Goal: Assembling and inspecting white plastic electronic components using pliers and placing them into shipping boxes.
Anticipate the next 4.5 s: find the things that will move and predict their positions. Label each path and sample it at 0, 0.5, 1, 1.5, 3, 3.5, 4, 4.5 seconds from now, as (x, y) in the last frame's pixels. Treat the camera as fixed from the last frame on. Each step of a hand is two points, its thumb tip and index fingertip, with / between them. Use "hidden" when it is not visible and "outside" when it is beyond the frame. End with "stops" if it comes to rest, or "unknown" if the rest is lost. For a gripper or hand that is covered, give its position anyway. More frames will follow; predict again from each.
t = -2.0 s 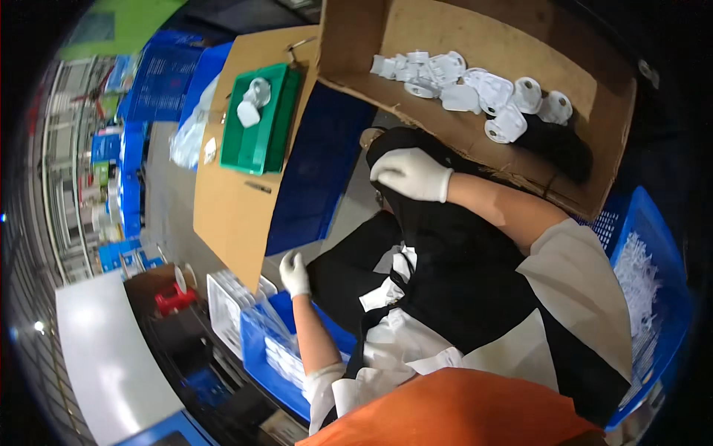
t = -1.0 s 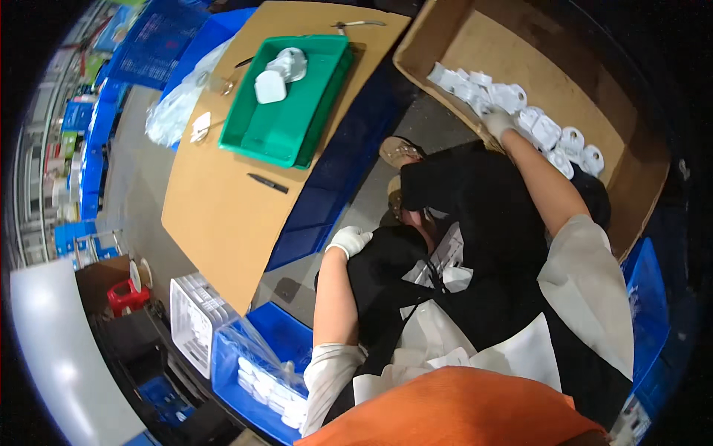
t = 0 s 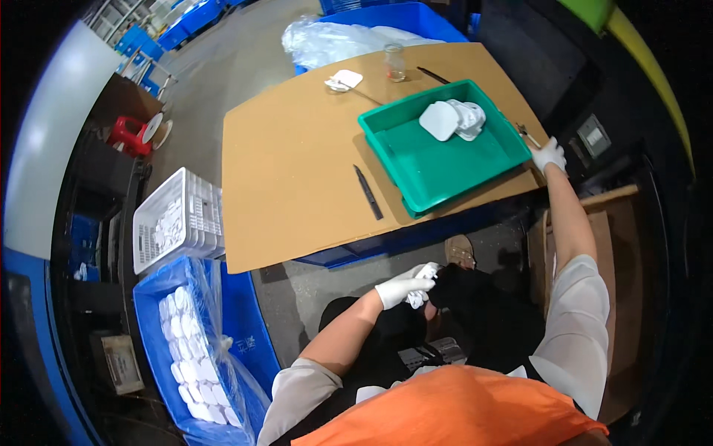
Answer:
white-handled cutting pliers: (528, 136) (531, 135) (568, 141) (472, 370) (428, 430) (427, 428) (428, 407) (429, 385)
white molded plastic component: (421, 284) (423, 283) (422, 276) (384, 299) (398, 385) (400, 381) (408, 361) (423, 350)
left hand: (432, 284)/(437, 269) (435, 283)/(437, 270) (435, 270)/(433, 272) (347, 344)/(405, 297) outside/(425, 406) outside/(428, 401) (414, 440)/(435, 380) (442, 395)/(448, 349)
right hand: (527, 142)/(553, 138) (528, 153)/(539, 147) (554, 153)/(556, 151) (483, 402)/(483, 371) outside/(460, 437) outside/(458, 436) (455, 423)/(452, 412) (449, 402)/(453, 395)

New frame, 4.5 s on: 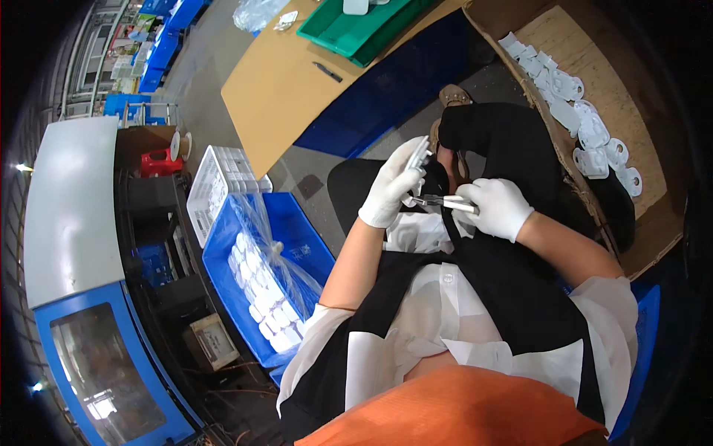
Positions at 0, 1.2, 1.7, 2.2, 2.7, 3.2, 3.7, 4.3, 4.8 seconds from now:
white-handled cutting pliers: (442, 202) (596, 124) (562, 108) (434, 158) (430, 195) (424, 198) (430, 197) (507, 161) (555, 115)
white molded plastic component: (418, 165) (356, 27) stops
white molded plastic component: (592, 162) (582, 160) (519, 120) (363, 166) (370, 161) (381, 155) (393, 158) (383, 122) (338, 8)
left hand: (417, 169)/(423, 140) (395, 143)/(413, 149) (428, 137)/(455, 135) (327, 200)/(368, 130) (352, 219)/(354, 128) (376, 214)/(365, 134) (389, 203)/(380, 135) (354, 104)/(389, 105) (413, 132)/(428, 139)
right hand: (465, 210)/(467, 201) (601, 135)/(600, 128) (551, 111)/(552, 88) (478, 181)/(445, 141) (467, 201)/(447, 174) (463, 204)/(443, 180) (471, 200)/(448, 180) (517, 187)/(515, 162) (558, 143)/(562, 127)

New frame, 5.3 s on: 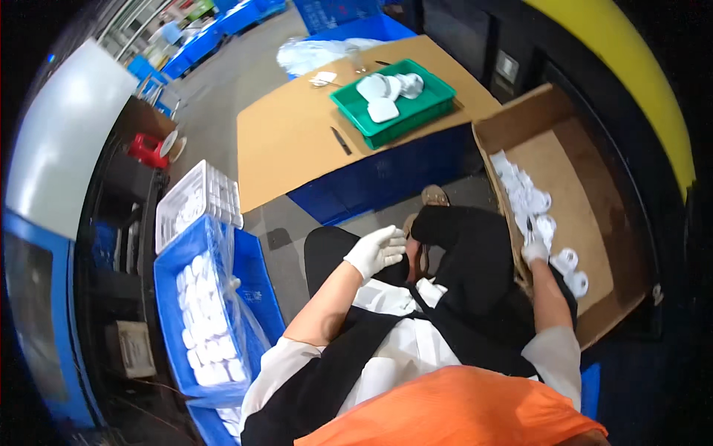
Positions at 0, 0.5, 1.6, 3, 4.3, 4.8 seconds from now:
white-handled cutting pliers: (530, 231) (491, 228) (404, 268) (429, 274) (545, 247) (573, 230)
white molded plastic component: (541, 233) (474, 217) (379, 225) (399, 247) (384, 111) (384, 111)
white molded plastic component: (565, 261) (565, 261) (565, 261) (565, 261) (565, 261) (562, 234)
left hand: (389, 227)/(401, 234) (426, 236)/(433, 221) (358, 266)/(373, 192) (392, 238)/(401, 217) (403, 232)/(410, 236) (402, 236)/(407, 236)
right hand: (526, 245)/(533, 238) (481, 234)/(487, 218) (429, 285)/(419, 257) (445, 285)/(441, 278) (552, 256)/(554, 256) (560, 236)/(566, 233)

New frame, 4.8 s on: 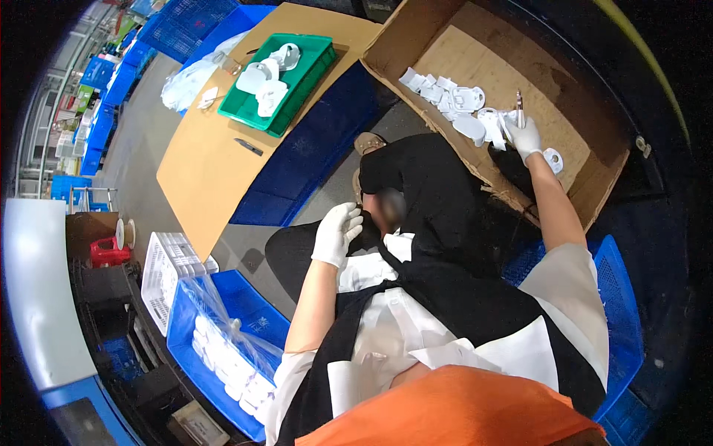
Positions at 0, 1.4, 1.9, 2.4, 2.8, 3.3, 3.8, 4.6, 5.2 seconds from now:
white-handled cutting pliers: (520, 115) (365, 246) (374, 247) (377, 242) (397, 215) (457, 151) (533, 148) (398, 154) (366, 227)
white molded plastic component: (510, 124) (306, 234) (329, 229) (342, 221) (324, 206) (268, 99) stops
white molded plastic component: (551, 161) (551, 161) (551, 161) (551, 161) (551, 161) (551, 161) (549, 156) (388, 200) (272, 248)
left hand: (345, 207)/(351, 203) (305, 278)/(289, 197) (333, 279)/(313, 198) (344, 254)/(331, 195) (295, 202)/(315, 184) (264, 157)/(280, 140) (313, 193)/(330, 185) (402, 229)/(363, 172) (248, 273)/(284, 191)
right hand: (509, 127)/(515, 121) (396, 248)/(377, 229) (398, 249)/(387, 232) (400, 242)/(395, 232) (419, 227)/(410, 215) (465, 172)/(465, 156) (531, 155)/(539, 155) (408, 184)/(403, 180) (393, 244)/(364, 212)

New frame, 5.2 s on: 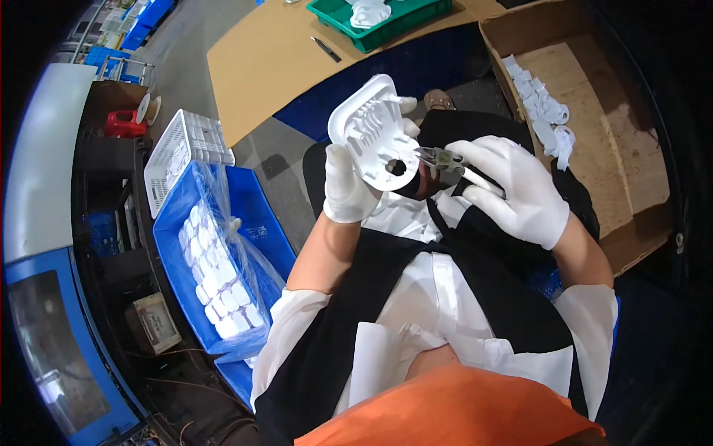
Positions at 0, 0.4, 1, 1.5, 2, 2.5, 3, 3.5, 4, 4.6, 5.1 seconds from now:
white-handled cutting pliers: (457, 166) (442, 181) (439, 184) (437, 185) (441, 189) (493, 181) (492, 182) hidden hidden hidden hidden
white molded plastic component: (374, 132) (386, 139) (405, 144) (407, 146) (415, 150) (384, 97) (382, 90) (343, 9) stops
left hand: (324, 151)/(386, 90) (362, 176)/(385, 95) (403, 184)/(403, 105) (409, 182)/(407, 109) (422, 161)/(420, 117) (357, 74)/(394, 72) (366, 66)/(401, 52) (377, 31)/(391, 44) (397, 148)/(402, 156) (412, 151)/(414, 158) (406, 152)/(409, 159)
right hand: (476, 195)/(461, 150) (469, 202)/(453, 163) (460, 200)/(453, 169) (456, 198)/(454, 176) (456, 199)/(456, 185) (499, 197)/(499, 180) (497, 198)/(497, 182) (635, 233)/(621, 218) (557, 339)/(528, 288) (551, 348)/(496, 304) (590, 355)/(525, 332)

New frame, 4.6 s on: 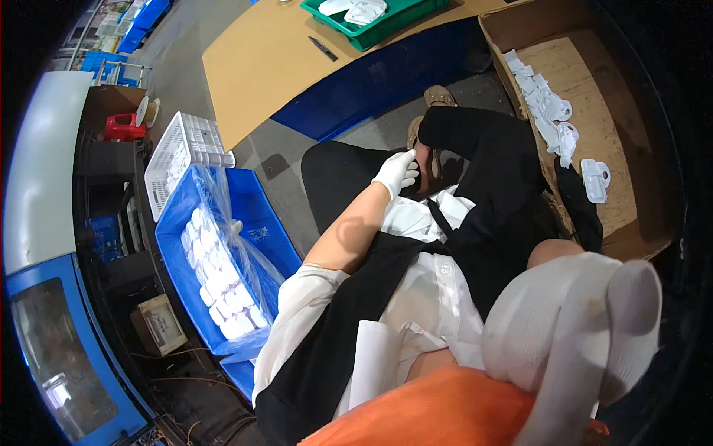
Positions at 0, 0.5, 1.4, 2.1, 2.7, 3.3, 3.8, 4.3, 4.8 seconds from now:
white-handled cutting pliers: hidden hidden hidden (612, 173) (612, 180) (443, 194) (434, 197) (451, 176) (457, 161)
white molded plastic component: (595, 180) (595, 180) (595, 180) (590, 177) (594, 170) (410, 149) (365, 146) (371, 147) (351, 125)
left hand: (412, 150)/(415, 156) (406, 151)/(410, 157) (405, 153)/(408, 159) (408, 155)/(410, 163) (405, 157)/(407, 163) (360, 127)/(431, 119) (333, 161)/(367, 88) (316, 132)/(369, 112) (335, 123)/(346, 108)
right hand: (540, 380)/(489, 332) (579, 387)/(517, 361) (600, 336)/(576, 342) (605, 177)/(608, 180) (591, 175)/(599, 182) (453, 180)/(448, 166) (449, 217)/(439, 180) (449, 214)/(435, 185) (454, 188)/(445, 178)

